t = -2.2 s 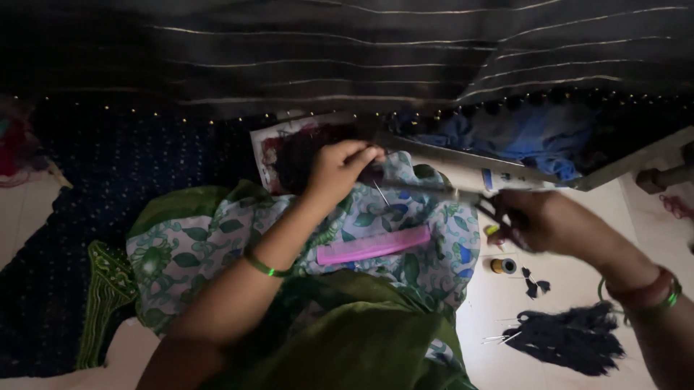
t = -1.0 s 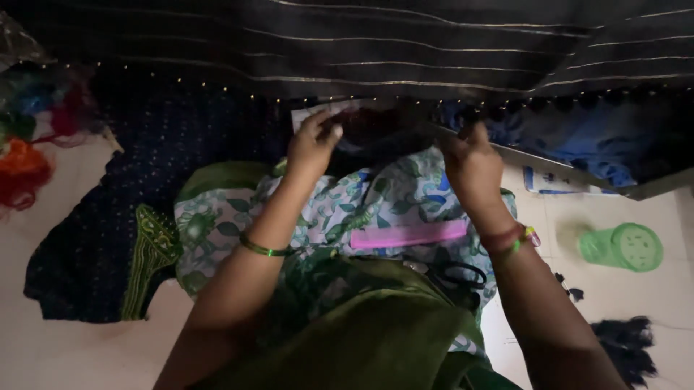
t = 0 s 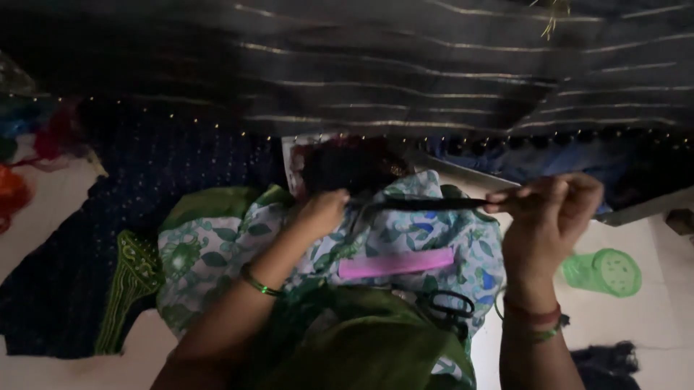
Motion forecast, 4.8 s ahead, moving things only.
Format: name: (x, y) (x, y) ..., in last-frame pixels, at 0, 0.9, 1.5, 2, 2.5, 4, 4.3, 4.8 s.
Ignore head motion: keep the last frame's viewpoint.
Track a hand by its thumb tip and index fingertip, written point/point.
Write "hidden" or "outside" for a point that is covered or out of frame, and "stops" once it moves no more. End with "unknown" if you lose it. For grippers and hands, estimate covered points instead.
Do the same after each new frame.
pink comb: (396, 263) (396, 263) (396, 263) (393, 262) (534, 211) (533, 225) (473, 245) (567, 248)
long black thread bundle: (425, 204) (430, 221) (432, 232) (349, 178) (355, 175) (426, 219) (438, 231) (492, 244)
left hand: (345, 205)/(351, 198) (372, 236)/(358, 233) (412, 242)/(419, 237) (332, 173)/(336, 171) (334, 170)/(336, 166) (394, 228)/(399, 232) (430, 242)/(434, 234) (450, 235)/(455, 236)
right hand: (554, 182)/(550, 178) (567, 191)/(562, 193) (442, 228)/(445, 223) (406, 269)/(388, 248) (550, 230)/(538, 237) (523, 237)/(513, 241) (494, 231)/(444, 227) (591, 251)/(537, 263)

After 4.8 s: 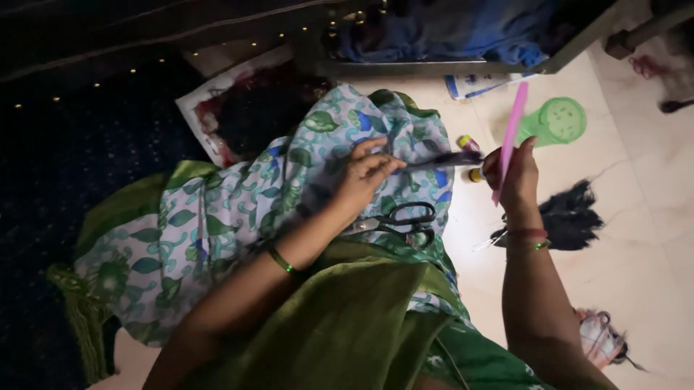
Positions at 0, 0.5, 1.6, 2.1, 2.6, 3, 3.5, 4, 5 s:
pink comb: (511, 143) (463, 149) (445, 149) (512, 144) (477, 145) (495, 143) (466, 140) (448, 151) (495, 152)
long black thread bundle: (436, 163) (420, 166) (417, 176) (416, 176) (420, 174) (417, 175) (414, 167) (412, 176) (410, 173)
left hand: (392, 165)/(398, 164) (390, 181)/(396, 188) (392, 197)/(395, 202) (386, 194)/(389, 200) (389, 196)/(392, 201) (387, 196)/(390, 201) (385, 193)/(387, 199) (384, 193)/(387, 199) (372, 188)/(376, 193)
right hand: (537, 139)/(488, 167) (463, 168)/(474, 153) (455, 168)/(463, 160) (488, 166)/(493, 164) (468, 167)/(479, 160) (473, 166)/(481, 163) (461, 166)/(470, 158) (455, 174)/(462, 166) (481, 166)/(484, 166)

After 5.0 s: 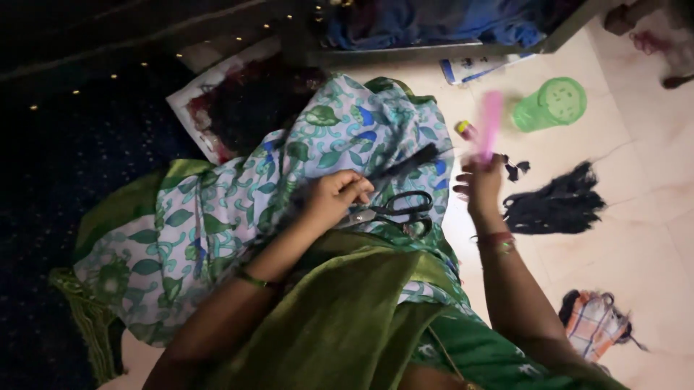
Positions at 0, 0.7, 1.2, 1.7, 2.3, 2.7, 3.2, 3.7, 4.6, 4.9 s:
pink comb: (487, 141) (297, 229) stops
long black thread bundle: (402, 166) (346, 163) (356, 144) (345, 141) (408, 113) (392, 145) (334, 119) stops
left hand: (364, 183)/(368, 187) (334, 170)/(332, 168) (329, 179)/(319, 181) (373, 176)/(364, 121) (303, 98)/(297, 79) (306, 90)/(308, 84) (321, 122)/(321, 118) (324, 130)/(320, 123) (325, 135)/(327, 133) (325, 136)/(327, 131)
right hand: (475, 155)/(478, 154) (363, 183)/(349, 161) (463, 52)/(462, 35) (354, 135)/(351, 128) (472, 56)/(478, 58) (450, 93)/(455, 90) (356, 114)/(325, 102) (361, 104)/(337, 95) (352, 102)/(340, 98) (352, 100)/(339, 97)

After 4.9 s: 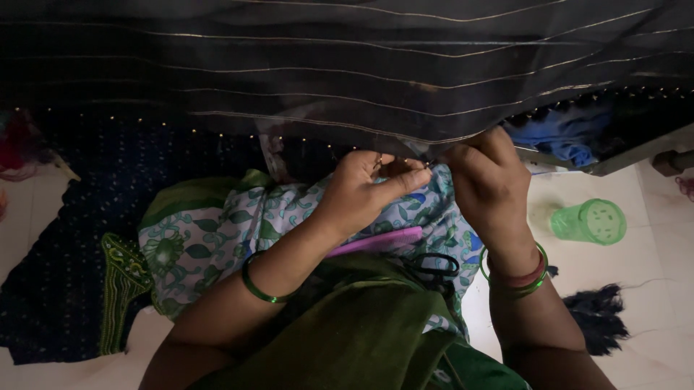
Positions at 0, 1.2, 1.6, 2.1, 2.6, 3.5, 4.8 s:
long black thread bundle: (436, 163) (420, 178) (428, 181) (445, 159) (416, 178) (421, 175) (451, 171)
left hand: (424, 177)/(423, 174) (429, 153)/(443, 145) (438, 165)/(458, 165) (434, 161)/(443, 181) (426, 154)/(436, 168) (398, 181)/(412, 177) (441, 164)/(446, 167)
right hand: (449, 155)/(444, 150) (469, 165)/(478, 163) (475, 160)/(480, 158) (468, 151)/(487, 155) (470, 155)/(493, 137) (522, 126)/(541, 131) (653, 87)/(651, 96)

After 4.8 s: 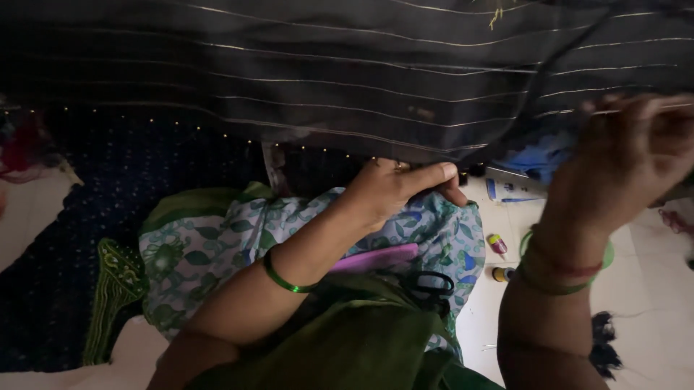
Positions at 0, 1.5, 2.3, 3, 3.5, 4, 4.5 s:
pink comb: (371, 259) (371, 259) (371, 259) (371, 259) (361, 260) (407, 227) (487, 208)
long black thread bundle: (459, 177) (414, 166) (432, 161) (442, 159) (403, 179) stops
left hand: (449, 170)/(454, 173) (413, 161)/(428, 168) (423, 150)/(429, 157) (431, 150)/(433, 146) (424, 145)/(433, 152) (419, 143)/(431, 154) (421, 147)/(426, 160)
right hand: (643, 105)/(641, 113) (453, 229)/(419, 222) (424, 167)/(414, 162) (434, 160)/(414, 158) (381, 258)/(374, 246) (418, 231)/(407, 223) (463, 204)/(459, 196)

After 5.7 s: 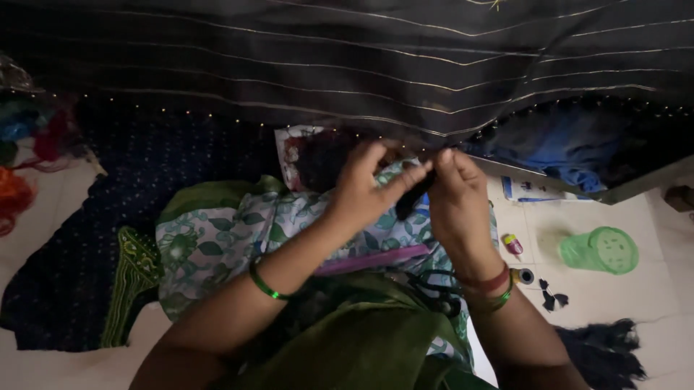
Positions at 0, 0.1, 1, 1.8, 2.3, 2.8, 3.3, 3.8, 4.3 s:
long black thread bundle: (418, 190) (417, 184) (437, 189) (418, 179) (416, 180) (427, 181) (421, 196) (428, 169) (418, 175)
left hand: (426, 167)/(419, 159) (424, 153)/(418, 152) (423, 162)/(439, 154) (413, 179)/(420, 175) (423, 153)/(430, 158) (427, 174)/(417, 161) (430, 164)/(440, 165) (433, 160)/(435, 157) (429, 159)/(433, 156)
right hand: (443, 153)/(429, 164) (444, 160)/(424, 172) (441, 195)/(425, 210) (441, 148)/(427, 160) (427, 171)/(420, 176) (451, 150)/(438, 152) (435, 178)/(423, 183) outside (547, 23)/(550, 37)

